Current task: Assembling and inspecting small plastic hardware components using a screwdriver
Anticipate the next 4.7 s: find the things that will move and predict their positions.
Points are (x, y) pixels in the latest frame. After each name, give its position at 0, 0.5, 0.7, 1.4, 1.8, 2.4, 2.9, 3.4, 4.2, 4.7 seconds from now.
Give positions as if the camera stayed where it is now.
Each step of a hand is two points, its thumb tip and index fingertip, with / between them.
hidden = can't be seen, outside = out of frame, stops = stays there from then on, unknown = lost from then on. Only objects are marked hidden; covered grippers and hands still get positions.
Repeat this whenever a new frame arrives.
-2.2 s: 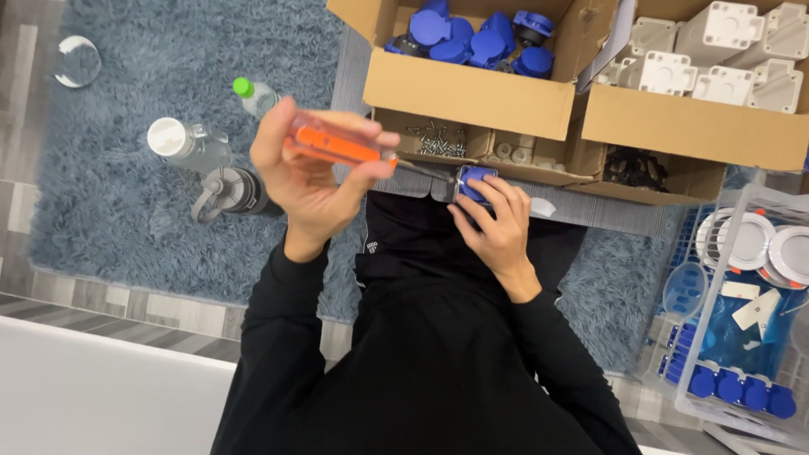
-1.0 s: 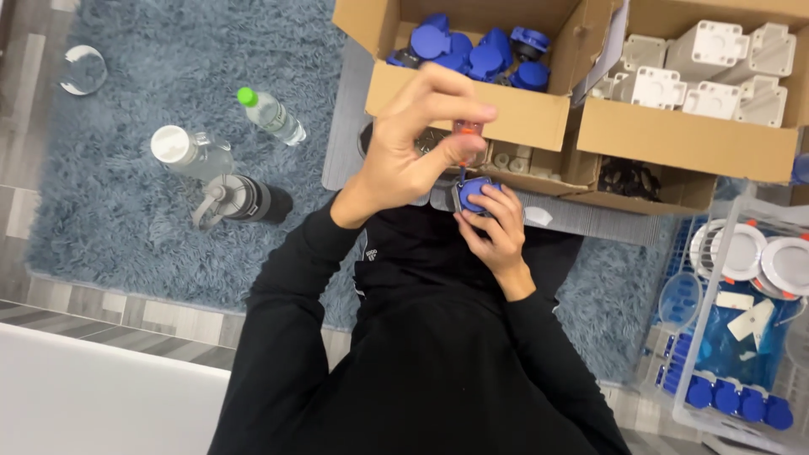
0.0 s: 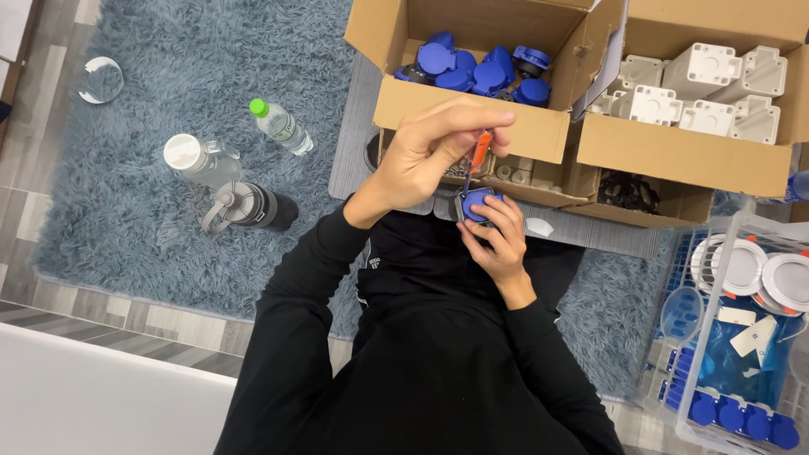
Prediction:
left hand: (476, 139)/(512, 120) (475, 151)/(506, 121) (483, 151)/(507, 120) (489, 168)/(511, 125) (486, 150)/(518, 128) (495, 171)/(518, 130) (483, 157)/(514, 133) (479, 157)/(512, 132) (488, 168)/(513, 134) (488, 166)/(511, 132)

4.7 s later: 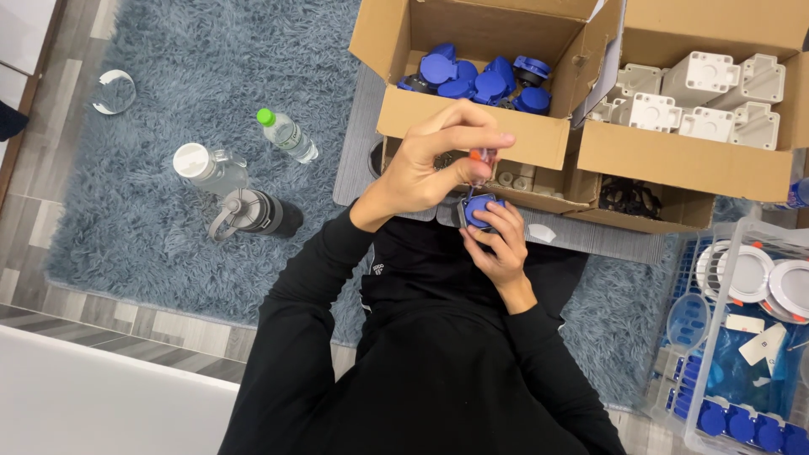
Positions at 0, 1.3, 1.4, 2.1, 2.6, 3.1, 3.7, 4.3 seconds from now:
orange-handled screwdriver: (479, 169) (483, 171) (483, 170) (487, 169) (487, 173) (502, 171) (513, 194) (496, 315)
left hand: (489, 172)/(511, 139) (491, 182)/(512, 139) (498, 186)/(512, 136) (491, 154)/(520, 131) (486, 168)/(516, 141) (499, 182)/(522, 130) (536, 201)/(543, 170) (513, 343)/(528, 338)
right hand: (462, 227)/(468, 230) (462, 228)/(468, 230) (461, 228)/(468, 230) (462, 227)/(468, 230) (462, 228)/(469, 229) (464, 230)/(470, 231) (474, 229)/(483, 233) (471, 230)/(487, 215)

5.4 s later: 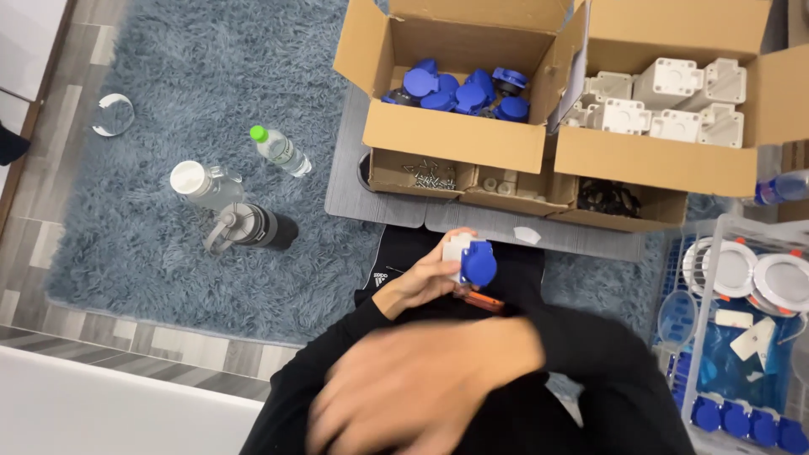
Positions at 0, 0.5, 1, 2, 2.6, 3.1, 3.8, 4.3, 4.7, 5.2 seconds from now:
white socket box with blue cap: (470, 260) (478, 267) (488, 273) (498, 272) (497, 271) (494, 268) (492, 271) (494, 267) (496, 267) (488, 272)
left hand: (461, 267)/(471, 235) (476, 285)/(486, 252) (480, 272)/(491, 251) (493, 309)/(502, 247) (489, 284)/(496, 244) (486, 295)/(495, 258) (483, 273)/(490, 245) (484, 302)/(493, 254) (485, 302)/(486, 233) (483, 299)/(487, 250)

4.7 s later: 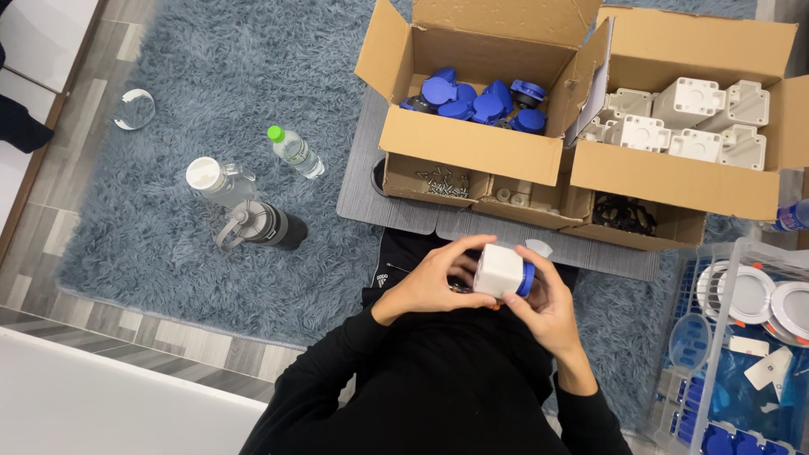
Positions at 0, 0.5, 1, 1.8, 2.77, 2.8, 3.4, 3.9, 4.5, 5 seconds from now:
left hand: (491, 307)/(495, 238) (489, 304)/(495, 254) (490, 304)/(496, 242) (486, 304)/(497, 262) (486, 301)/(494, 260) (485, 302)/(494, 261) (481, 283)/(490, 237) (482, 297)/(487, 254) (478, 279)/(483, 235) (489, 303)/(496, 265)
right hand: (506, 294)/(521, 248) (506, 297)/(515, 245) (500, 287)/(512, 247) (525, 275)/(512, 241) (504, 293)/(513, 240) (510, 288)/(512, 240) (485, 296)/(501, 261) (501, 289)/(510, 245) (490, 295)/(497, 272) (516, 285)/(515, 240)

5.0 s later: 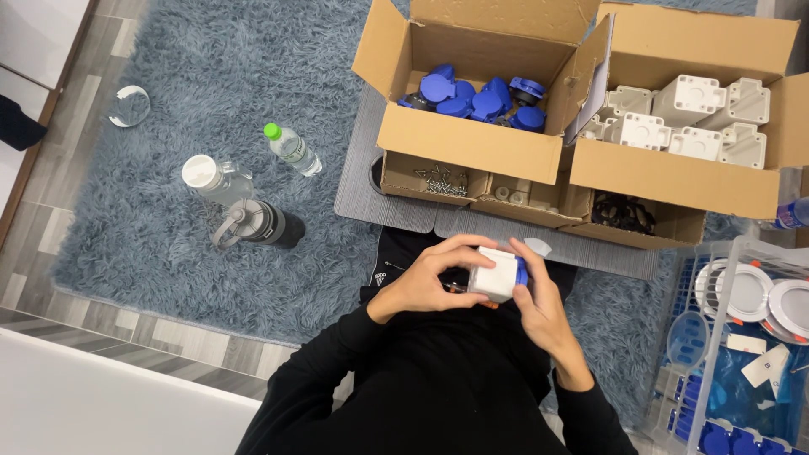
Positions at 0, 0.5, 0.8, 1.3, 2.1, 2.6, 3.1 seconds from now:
white socket box with blue cap: (498, 274) (491, 276) (490, 277) (494, 275) (505, 278) (716, 308) hidden
left hand: (489, 302)/(496, 263) (484, 293)/(490, 240) (484, 298)/(490, 250) (488, 304)/(498, 244) (496, 301)/(508, 270) (500, 282)/(512, 264) (475, 236)/(482, 230)
right hand: (517, 284)/(515, 238) (486, 300)/(496, 271) (484, 311)/(498, 270) (492, 290)/(511, 244) (526, 287)/(525, 246) (728, 336)/(770, 308) outside

